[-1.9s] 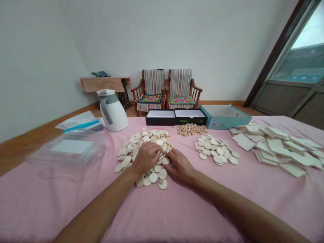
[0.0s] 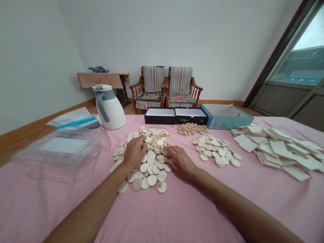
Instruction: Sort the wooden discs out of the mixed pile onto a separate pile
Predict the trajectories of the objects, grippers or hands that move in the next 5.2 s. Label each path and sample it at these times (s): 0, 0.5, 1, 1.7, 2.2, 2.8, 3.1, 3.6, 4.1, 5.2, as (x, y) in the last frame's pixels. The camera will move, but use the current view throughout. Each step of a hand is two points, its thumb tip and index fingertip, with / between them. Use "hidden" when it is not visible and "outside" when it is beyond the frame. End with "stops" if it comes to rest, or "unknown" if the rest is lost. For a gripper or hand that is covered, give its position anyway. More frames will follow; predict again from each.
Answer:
round wooden disc: (168, 168) (176, 156) (176, 158) hidden hidden hidden hidden hidden hidden hidden
round wooden disc: (162, 176) (162, 176) (162, 176) (162, 176) (168, 168) hidden hidden hidden hidden hidden
right hand: (167, 161)/(163, 151) (181, 151)/(180, 146) (181, 155)/(178, 152) (206, 138)/(205, 133) (170, 174)/(168, 168) (207, 139)/(208, 133) (191, 146)/(188, 142) (171, 136)/(168, 135) (186, 123)/(183, 120) (170, 133)/(164, 133)

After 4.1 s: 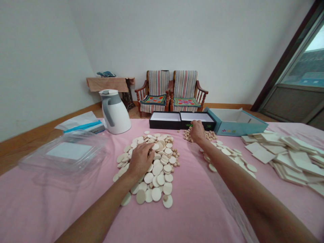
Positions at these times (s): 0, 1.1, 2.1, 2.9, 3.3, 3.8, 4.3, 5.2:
right hand: (193, 128)/(190, 125) (176, 138)/(170, 138) (176, 141)/(171, 141) (179, 143)/(173, 142) (181, 139)/(178, 138) (177, 147)/(173, 145) (187, 134)/(183, 134) (187, 139)/(182, 139)

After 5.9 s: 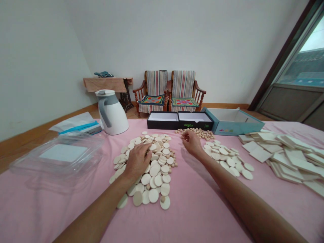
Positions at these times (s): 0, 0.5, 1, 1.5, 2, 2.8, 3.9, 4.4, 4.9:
left hand: (151, 151)/(153, 145) (151, 151)/(153, 145) (151, 151)/(153, 145) (151, 151)/(152, 144) (153, 151)/(154, 146) (173, 172)/(178, 168) (171, 172)/(176, 167) stops
right hand: (186, 141)/(182, 138) (179, 149)/(177, 150) (171, 138)/(170, 141) (158, 140)/(160, 141) (171, 161)/(166, 156) (184, 161)/(180, 160) (228, 137)/(223, 136) (216, 137)/(211, 138) unknown

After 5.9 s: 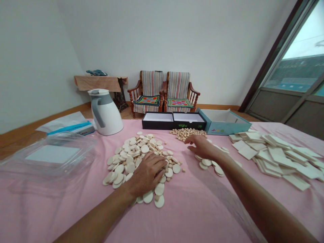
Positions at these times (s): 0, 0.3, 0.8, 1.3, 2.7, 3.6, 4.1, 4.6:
right hand: (191, 147)/(185, 144) (167, 145)/(163, 145) (183, 142)/(179, 141) (188, 151)/(185, 150) (176, 162)/(174, 160) (180, 171)/(177, 164) (198, 154)/(197, 153) (175, 159)/(168, 149)

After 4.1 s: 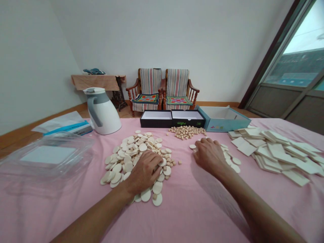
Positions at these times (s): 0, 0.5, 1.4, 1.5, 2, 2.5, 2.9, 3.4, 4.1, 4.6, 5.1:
right hand: (196, 152)/(196, 150) (173, 157)/(166, 147) (186, 162)/(184, 160) (184, 164)/(181, 163) (183, 132)/(181, 130) (172, 158)/(167, 158) (179, 136)/(175, 134) (174, 160)/(168, 160) (175, 158)/(173, 157) (181, 140)/(178, 138) (181, 160)/(177, 160)

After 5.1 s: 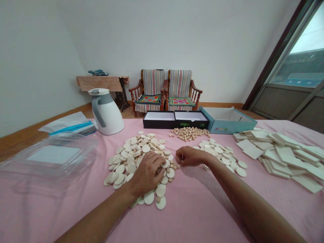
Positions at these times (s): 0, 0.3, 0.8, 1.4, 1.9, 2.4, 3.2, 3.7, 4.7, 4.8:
round wooden disc: hidden hidden hidden hidden hidden hidden hidden hidden (198, 148) (215, 147)
right hand: (184, 162)/(180, 162) (182, 147)/(178, 146) (177, 161)/(172, 161) (181, 168)/(177, 165) (182, 148)/(178, 146) (179, 161)/(175, 161) (181, 169)/(178, 167) (170, 156)/(164, 156) (197, 153)/(193, 151) (212, 152)/(208, 150)

